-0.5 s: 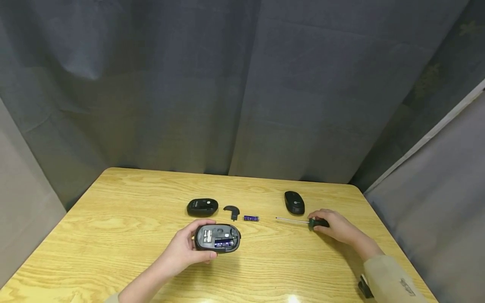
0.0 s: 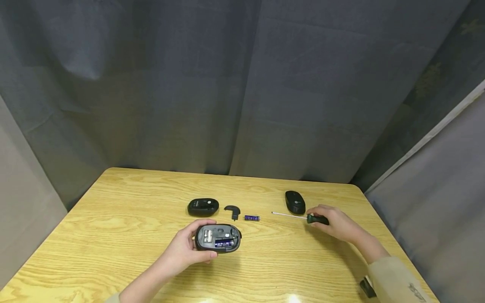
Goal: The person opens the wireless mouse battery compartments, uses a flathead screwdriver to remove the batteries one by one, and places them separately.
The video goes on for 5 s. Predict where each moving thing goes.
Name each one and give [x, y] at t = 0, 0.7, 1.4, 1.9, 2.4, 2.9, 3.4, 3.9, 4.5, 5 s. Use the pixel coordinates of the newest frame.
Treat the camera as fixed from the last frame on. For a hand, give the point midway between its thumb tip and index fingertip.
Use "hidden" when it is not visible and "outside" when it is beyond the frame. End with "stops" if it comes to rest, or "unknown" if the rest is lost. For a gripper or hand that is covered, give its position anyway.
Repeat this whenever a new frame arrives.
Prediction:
green-handled flathead screwdriver: [310, 218] [309, 211] [304, 209] [298, 214] [292, 220] [287, 226] [284, 228] [283, 229] [280, 231] [279, 229]
right hand: [315, 217] [313, 210] [309, 210] [303, 214] [296, 221] [291, 228] [289, 230] [288, 230] stops

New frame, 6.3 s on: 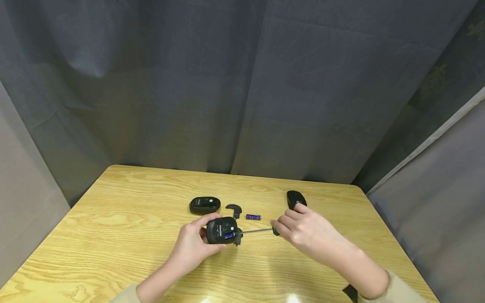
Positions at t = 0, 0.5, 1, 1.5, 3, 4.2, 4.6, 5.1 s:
green-handled flathead screwdriver: [275, 230] [279, 228] [277, 229] [279, 228] [286, 226] [277, 233] [275, 234] [282, 229]
right hand: [285, 221] [287, 219] [289, 218] [285, 222] [291, 224] [283, 232] [282, 233] [287, 229]

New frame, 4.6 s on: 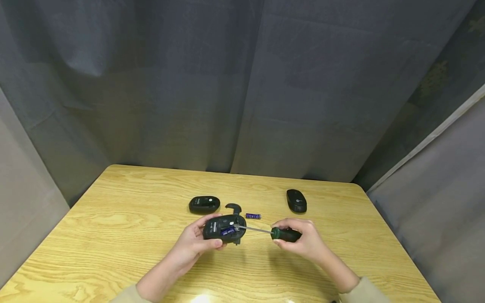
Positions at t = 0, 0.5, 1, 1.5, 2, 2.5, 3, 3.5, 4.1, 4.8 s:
green-handled flathead screwdriver: [274, 233] [281, 228] [293, 222] [302, 221] [309, 221] [312, 220] stops
black wireless mouse: [224, 228] [223, 228] [219, 227] [217, 228] [215, 229] [215, 230] [216, 231] [216, 232] [218, 232] [220, 231]
right hand: [281, 232] [286, 228] [298, 223] [307, 221] [313, 220] [315, 218] [316, 218] [316, 218] [307, 212] [294, 206]

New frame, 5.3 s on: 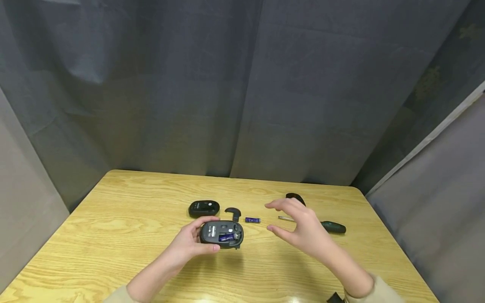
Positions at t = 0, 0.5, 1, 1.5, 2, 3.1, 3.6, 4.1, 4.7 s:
black wireless mouse: [222, 234] [224, 233] [227, 233] [228, 233] [223, 230] [202, 228] [196, 230] stops
blue AA battery: [228, 237] [231, 236] [234, 237] [235, 236] [242, 232] [261, 229] [261, 232] [259, 235] [259, 237]
left hand: [227, 230] [229, 229] [233, 229] [233, 229] [228, 227] [208, 226] stops
right hand: [273, 216] [254, 228] [247, 235] [248, 235] [256, 229] [273, 228] [273, 230] [271, 232] [272, 236]

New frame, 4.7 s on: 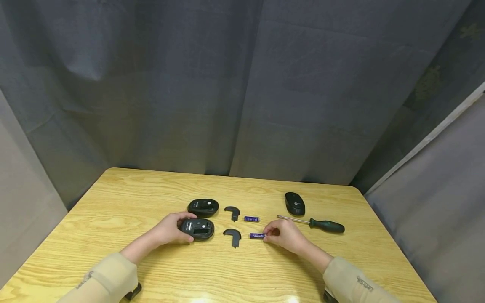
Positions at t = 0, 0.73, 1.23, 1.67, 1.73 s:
left hand: [204, 226] [200, 225] [199, 219] [208, 210] [210, 209]
right hand: [271, 235] [270, 235] [272, 233] [280, 223] [281, 221]

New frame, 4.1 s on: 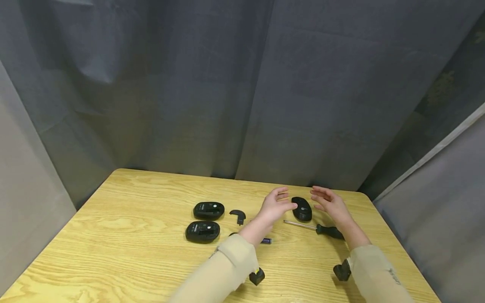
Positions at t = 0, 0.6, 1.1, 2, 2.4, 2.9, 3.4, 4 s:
black wireless mouse: [302, 209] [302, 209] [302, 210] [301, 206] [303, 203] [301, 196] [297, 192] [295, 185]
left hand: [299, 194] [301, 204] [301, 209] [302, 210] [304, 206] [300, 200] [296, 196] [293, 187]
right hand: [318, 190] [317, 197] [312, 201] [312, 197] [315, 195] [312, 189] [308, 187] [307, 182]

